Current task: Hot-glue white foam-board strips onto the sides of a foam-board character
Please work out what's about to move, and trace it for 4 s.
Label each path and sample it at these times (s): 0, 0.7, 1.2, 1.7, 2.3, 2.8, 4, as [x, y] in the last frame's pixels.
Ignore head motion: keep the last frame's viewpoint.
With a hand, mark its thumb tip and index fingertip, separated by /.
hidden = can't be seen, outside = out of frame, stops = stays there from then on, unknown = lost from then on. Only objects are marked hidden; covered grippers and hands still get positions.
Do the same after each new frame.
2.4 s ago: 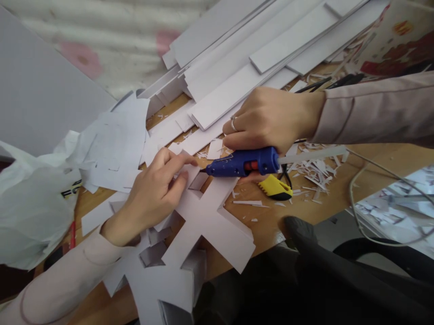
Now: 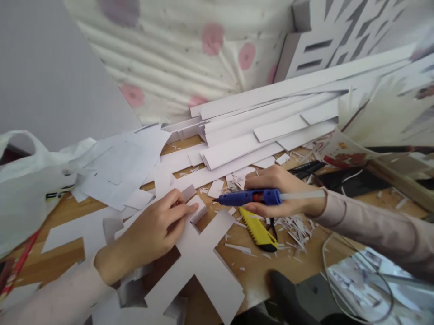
blue hot glue gun: [252, 198] [300, 191] [307, 181] [305, 186] [277, 180] [271, 188] [271, 188]
left hand: [184, 214]/[198, 211] [179, 209]/[197, 210] [180, 211]/[197, 211] [179, 210]/[196, 209] stops
right hand: [243, 206]/[257, 204] [281, 192]/[286, 205] [302, 180]/[290, 193] [301, 183]/[298, 197] [277, 184]/[275, 185] [244, 246]/[249, 244] [207, 213]/[207, 214]

